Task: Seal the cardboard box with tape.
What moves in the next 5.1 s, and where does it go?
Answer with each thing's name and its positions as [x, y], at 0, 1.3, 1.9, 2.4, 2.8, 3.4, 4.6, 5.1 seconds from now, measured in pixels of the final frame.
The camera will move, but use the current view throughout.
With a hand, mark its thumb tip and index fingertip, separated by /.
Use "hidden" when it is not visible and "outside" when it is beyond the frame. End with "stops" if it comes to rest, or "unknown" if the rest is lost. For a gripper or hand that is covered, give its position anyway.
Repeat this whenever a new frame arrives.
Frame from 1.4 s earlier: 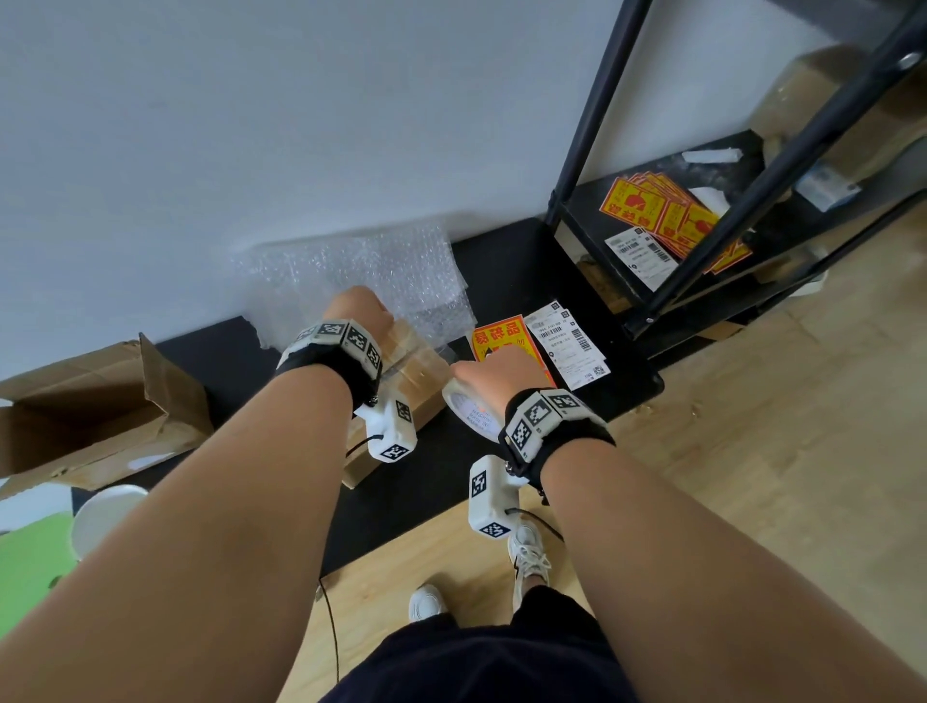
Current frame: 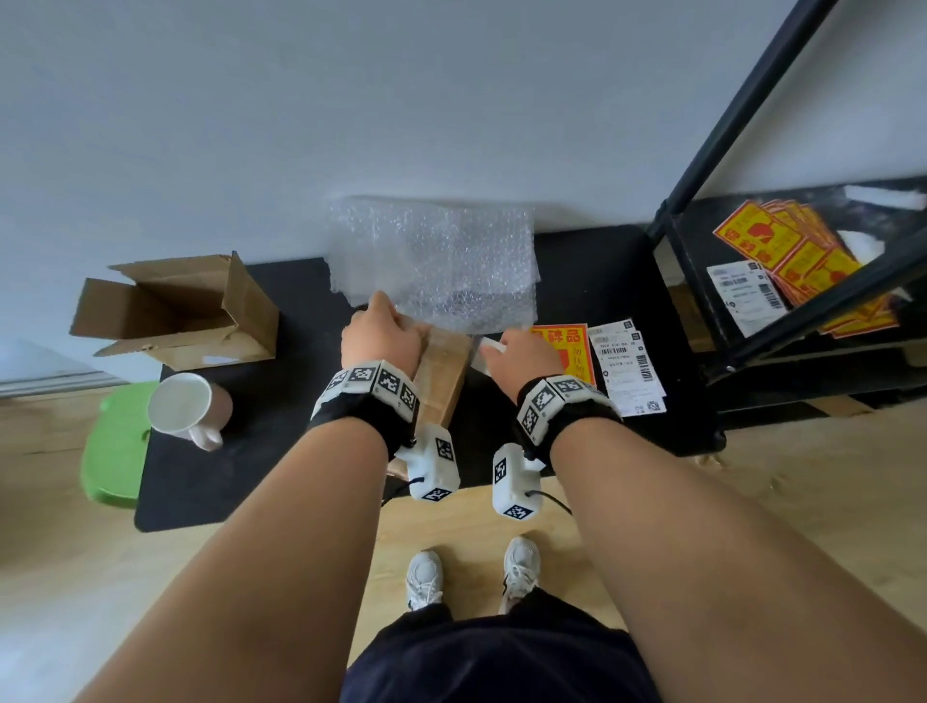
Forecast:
small closed cardboard box: [432, 381] [424, 407] [425, 407] [426, 409] [427, 410] [425, 408] [432, 401] [422, 406]
roll of clear tape: [490, 357] [513, 352] [513, 352] [513, 352] [513, 352] [513, 352] [505, 346] [505, 350]
black and yellow utility knife: hidden [552, 393] [552, 380] [510, 341] [497, 353] [523, 330] [538, 401] [538, 401]
left hand: [410, 319]/[395, 320] [449, 349]/[455, 345] [448, 353]/[450, 348] [453, 356]/[455, 336] [455, 359]/[455, 336] [451, 357]/[455, 335] [454, 338]/[428, 314] [467, 338]/[402, 304]
right hand: [489, 344]/[499, 359] [551, 382]/[560, 368] [549, 384]/[555, 358] [508, 356]/[505, 316] [505, 371]/[502, 319] [526, 340]/[515, 340] [518, 322]/[507, 289] [499, 354]/[494, 336]

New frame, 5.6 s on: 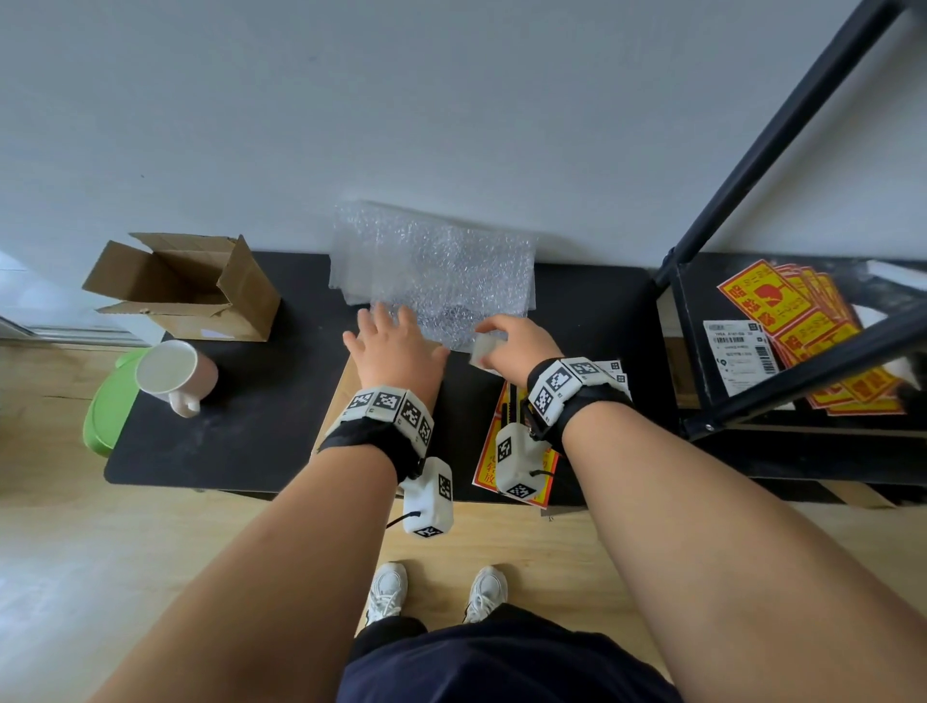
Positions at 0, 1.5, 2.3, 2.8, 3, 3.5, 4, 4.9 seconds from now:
roll of clear tape: [490, 349] [523, 363] [523, 396] [511, 383] [521, 392] stops
left hand: [438, 344]/[404, 307] [488, 343]/[496, 343] [424, 333]/[450, 314] [365, 331]/[357, 318] [365, 332]/[357, 330] [363, 349]/[361, 345] [363, 353]/[375, 346] [375, 347]/[387, 359]
right hand: [487, 360]/[468, 331] [518, 355]/[512, 329] [528, 392]/[527, 377] [482, 362]/[484, 360] [433, 348]/[443, 360] [437, 354]/[441, 338] [440, 354]/[424, 330] [434, 362]/[408, 335]

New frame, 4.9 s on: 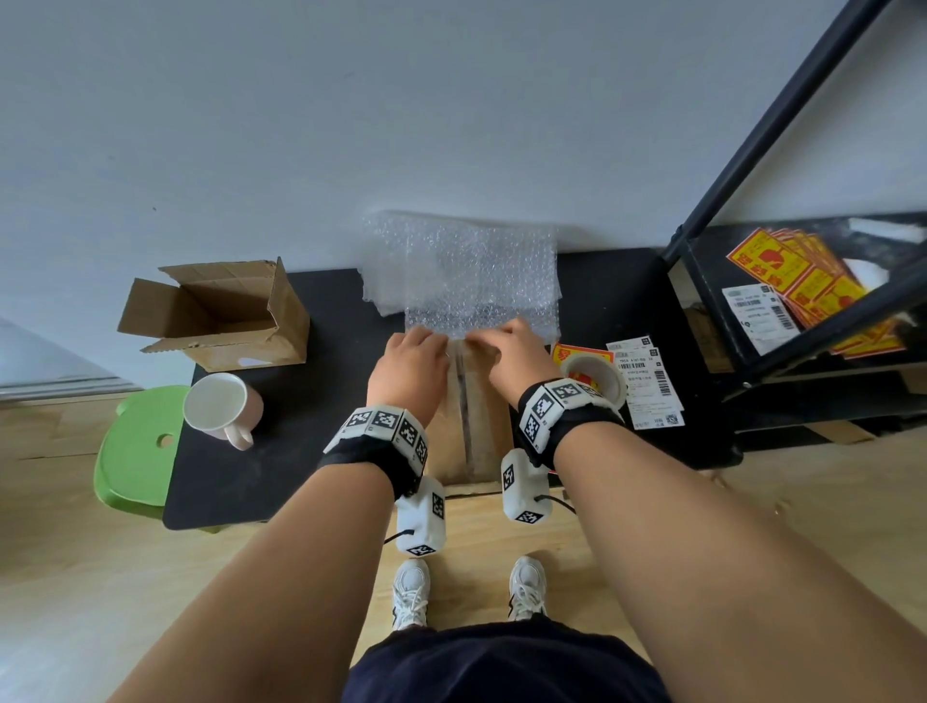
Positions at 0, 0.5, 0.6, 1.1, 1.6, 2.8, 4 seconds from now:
small closed cardboard box: [465, 412] [465, 408] [464, 407] [464, 405] [474, 410] [456, 368] [499, 362]
roll of clear tape: [594, 381] [594, 381] [594, 381] [594, 381] [594, 381] [585, 384] [626, 334]
left hand: [444, 351]/[446, 362] [457, 356]/[446, 335] [451, 351]/[445, 334] [451, 349]/[443, 342] [442, 351]/[421, 353] [512, 374]/[488, 320] [576, 306]/[574, 310]
right hand: [497, 359]/[465, 336] [489, 355]/[472, 337] [487, 355]/[473, 336] [482, 359]/[483, 341] [481, 349]/[487, 360] [585, 387]/[576, 387] [616, 324]/[614, 337]

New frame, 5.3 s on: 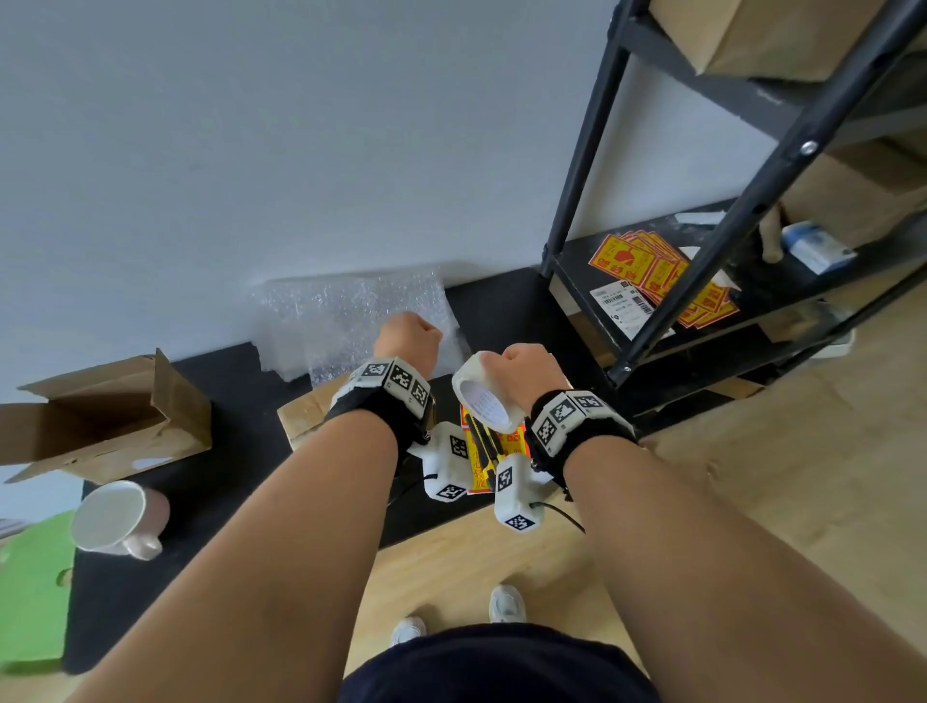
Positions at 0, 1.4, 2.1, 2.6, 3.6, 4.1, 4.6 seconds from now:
small closed cardboard box: [316, 412] [316, 412] [316, 412] [367, 386] [371, 402] stops
roll of clear tape: [487, 393] [448, 426] [446, 408] [447, 409] [452, 397] [435, 393] [418, 391]
left hand: [429, 334]/[435, 344] [391, 340]/[394, 348] [383, 344]/[380, 341] [379, 345]/[379, 360] [403, 373]/[377, 366] [375, 386]/[341, 380] [366, 388]/[333, 394]
right hand: [487, 358]/[507, 378] [440, 383]/[455, 396] [438, 377]/[458, 393] [441, 383]/[461, 394] [434, 378]/[458, 390] [428, 381]/[442, 391] [399, 382]/[416, 379]

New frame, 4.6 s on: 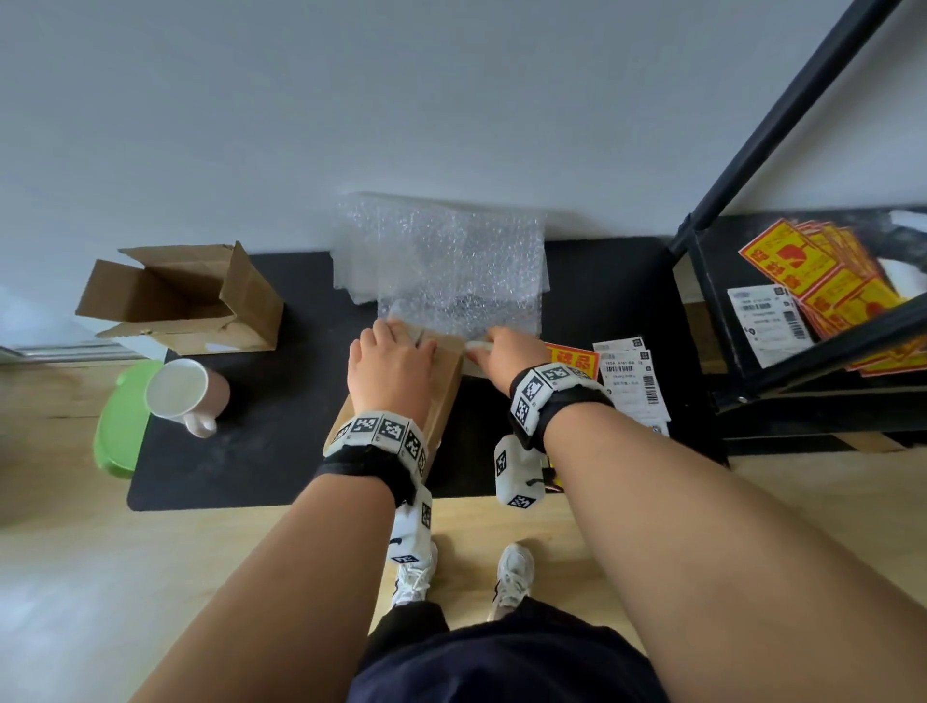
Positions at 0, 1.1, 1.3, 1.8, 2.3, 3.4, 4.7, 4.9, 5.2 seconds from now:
small closed cardboard box: [406, 394] [397, 407] [393, 409] [393, 413] [392, 415] [393, 413] [394, 400] stops
roll of clear tape: [482, 358] [497, 360] [497, 360] [497, 360] [497, 360] [497, 360] [489, 364] [501, 359] [547, 357]
black and yellow utility knife: hidden [537, 414] [537, 409] [551, 366] [489, 373] [524, 351] hidden hidden hidden
left hand: [428, 342]/[394, 337] [445, 368]/[454, 356] [444, 363]/[455, 354] [442, 364]/[455, 351] [440, 363]/[449, 358] [444, 358]/[457, 359] [467, 346]/[383, 304] [472, 355]/[396, 303] [474, 353]/[395, 303]
right hand: [465, 342]/[485, 342] [528, 428]/[558, 409] [524, 447]/[555, 413] [557, 392]/[577, 374] [497, 376]/[505, 363] [531, 353]/[535, 374] [489, 360]/[498, 345] [501, 349]/[507, 357] [548, 350]/[553, 368]

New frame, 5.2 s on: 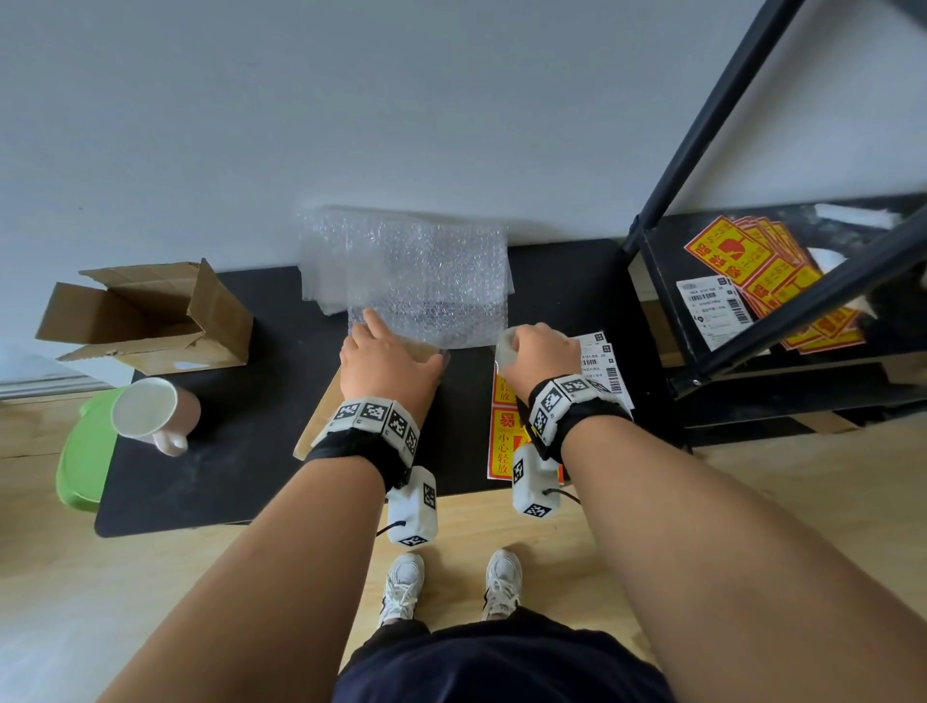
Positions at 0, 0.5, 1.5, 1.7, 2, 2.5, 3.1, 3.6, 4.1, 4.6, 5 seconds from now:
small closed cardboard box: [362, 401] [365, 402] [400, 411] [402, 411] [402, 410] [400, 412] [403, 408] [404, 407] [408, 409] [405, 376] [402, 371]
left hand: [442, 351]/[363, 307] [440, 351]/[362, 308] [370, 359]/[353, 350] [373, 360]/[366, 361] [371, 359]/[352, 351] [359, 362]/[376, 352] [368, 360]/[376, 339] [378, 349]/[382, 341] [365, 350]/[367, 351] [336, 370]/[330, 372] [345, 366]/[348, 366]
right hand: [512, 344]/[517, 361] [515, 378]/[508, 376] [428, 360]/[424, 343] [423, 363]/[426, 335] [429, 361]/[430, 330] [434, 356]/[411, 336] [406, 353]/[413, 335] [408, 341]/[410, 338] [408, 347]/[427, 347] [445, 348]/[467, 357] [451, 347]/[461, 345]

